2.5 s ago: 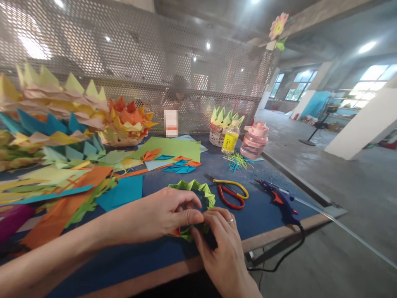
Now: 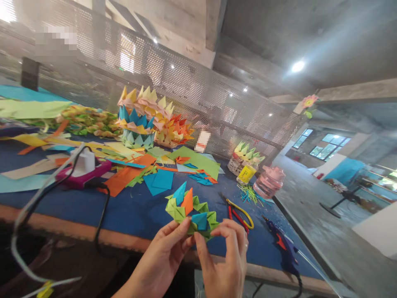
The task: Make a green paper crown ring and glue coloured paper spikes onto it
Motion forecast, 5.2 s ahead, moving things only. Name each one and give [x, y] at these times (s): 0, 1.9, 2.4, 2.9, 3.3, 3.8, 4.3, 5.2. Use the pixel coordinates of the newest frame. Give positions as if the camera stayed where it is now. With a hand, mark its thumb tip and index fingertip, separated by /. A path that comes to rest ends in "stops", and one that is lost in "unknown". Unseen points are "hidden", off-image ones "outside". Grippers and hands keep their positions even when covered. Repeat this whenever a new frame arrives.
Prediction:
green paper crown ring: [192, 214] [197, 213] [197, 213] [197, 214] [198, 214] [198, 216] [205, 205] [197, 206]
blue paper spike: [200, 221] [204, 225] [206, 225] [205, 226] [203, 224] [196, 220] [198, 208] [186, 214]
left hand: [194, 220]/[192, 220] [201, 221]/[198, 221] [201, 222]/[199, 222] [200, 222]/[199, 224] [199, 221]/[198, 223] [195, 215]/[196, 219] [187, 210]/[195, 208] [192, 155]/[193, 152]
right hand: [201, 233]/[211, 235] [205, 234]/[207, 230] [205, 233]/[208, 230] [204, 235]/[204, 234] [208, 244]/[205, 237] [201, 243]/[204, 237] [206, 226]/[204, 225] [206, 228]/[196, 226]

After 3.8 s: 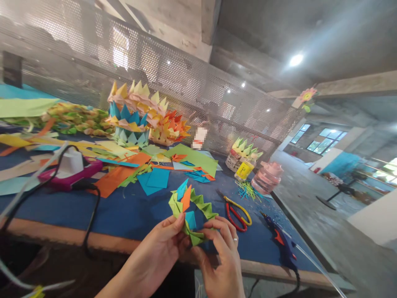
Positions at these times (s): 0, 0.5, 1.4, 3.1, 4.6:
green paper crown ring: [193, 215] [201, 203] [193, 205] [197, 205] [198, 206]
blue paper spike: [190, 220] [194, 207] [183, 213] [185, 217] [185, 217]
orange paper spike: hidden hidden hidden [175, 149] [190, 216]
left hand: [189, 215]/[191, 219] [182, 209]/[190, 207] [187, 152]/[188, 149] [181, 146]/[180, 146] [192, 216]/[192, 221]
right hand: [197, 243]/[200, 236] [202, 225]/[200, 224] [202, 227]/[192, 225] [223, 222]/[224, 212] [199, 232]/[195, 233]

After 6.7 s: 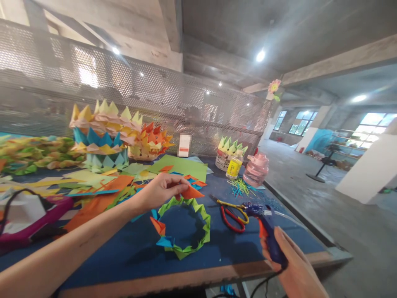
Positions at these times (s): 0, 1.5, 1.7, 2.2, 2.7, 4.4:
blue hot glue gun: [264, 221] [233, 214] [231, 215] [229, 217] [229, 217] [252, 213]
orange paper spike: [191, 192] [197, 191] [197, 192] [198, 196] [198, 196] [195, 184]
left hand: [191, 187]/[191, 192] [204, 186]/[205, 189] [204, 187]/[206, 190] [204, 190]/[205, 193] [205, 190]/[205, 193] [200, 175]/[202, 179]
right hand: [273, 229]/[265, 231] [222, 217]/[219, 219] [220, 218]/[219, 217] [220, 221]/[220, 217] [221, 221]/[220, 217] [239, 217]/[242, 233]

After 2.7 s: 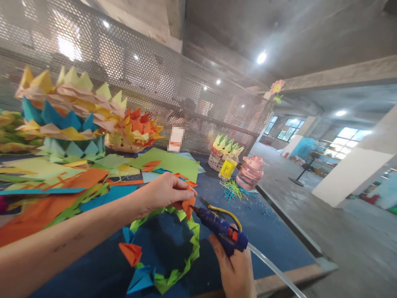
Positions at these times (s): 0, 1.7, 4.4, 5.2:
green paper crown ring: [164, 248] [164, 248] [176, 238] [176, 240]
blue hot glue gun: [223, 230] [249, 226] [269, 234] [269, 234]
orange paper spike: [189, 203] [186, 189] [174, 261] [178, 273]
left hand: [198, 196]/[197, 199] [194, 179]/[196, 182] [176, 259]/[164, 277] unknown
right hand: [214, 236]/[212, 228] [235, 229]/[236, 248] [176, 273]/[178, 274] [176, 274]/[179, 279]

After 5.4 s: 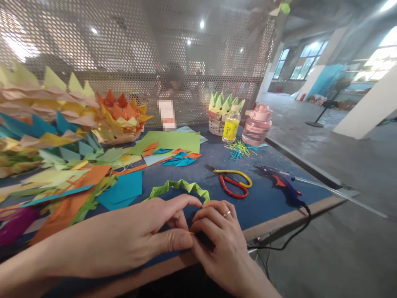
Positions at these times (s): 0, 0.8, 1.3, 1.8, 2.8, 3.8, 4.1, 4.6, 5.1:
green paper crown ring: [180, 209] [183, 200] [181, 202] [182, 202] [190, 192] [185, 195] stops
orange paper spike: [191, 234] [187, 210] [184, 211] [183, 214] [174, 204] [170, 212] stops
right hand: [190, 232]/[191, 234] [188, 219]/[186, 223] [182, 225]/[181, 222] [180, 222]/[180, 221] [179, 217]/[177, 219] [205, 213]/[204, 221] [209, 214]/[204, 221] [222, 211]/[210, 206] [223, 210]/[213, 208]

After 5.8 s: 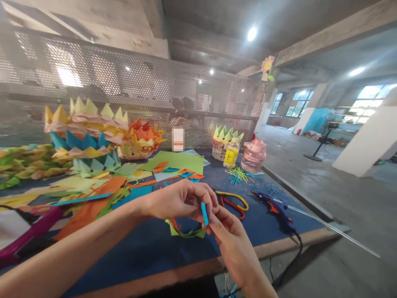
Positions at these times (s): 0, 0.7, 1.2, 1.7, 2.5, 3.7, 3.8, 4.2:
blue hot glue gun: [276, 208] [276, 208] [280, 210] [269, 205] [228, 204] [226, 208] stops
blue paper spike: [204, 214] [195, 181] [184, 170] [182, 170] [190, 188] [190, 187] [190, 186] [189, 184]
left hand: [208, 220]/[212, 216] [206, 184]/[202, 185] [193, 171]/[191, 168] [188, 161]/[190, 166] [197, 177]/[194, 189] stops
right hand: [209, 213]/[203, 213] [258, 206]/[251, 202] [281, 213]/[285, 220] [271, 205]/[259, 206] [221, 214]/[219, 211] [219, 218]/[218, 210] [220, 219]/[218, 211] [220, 221]/[219, 213]

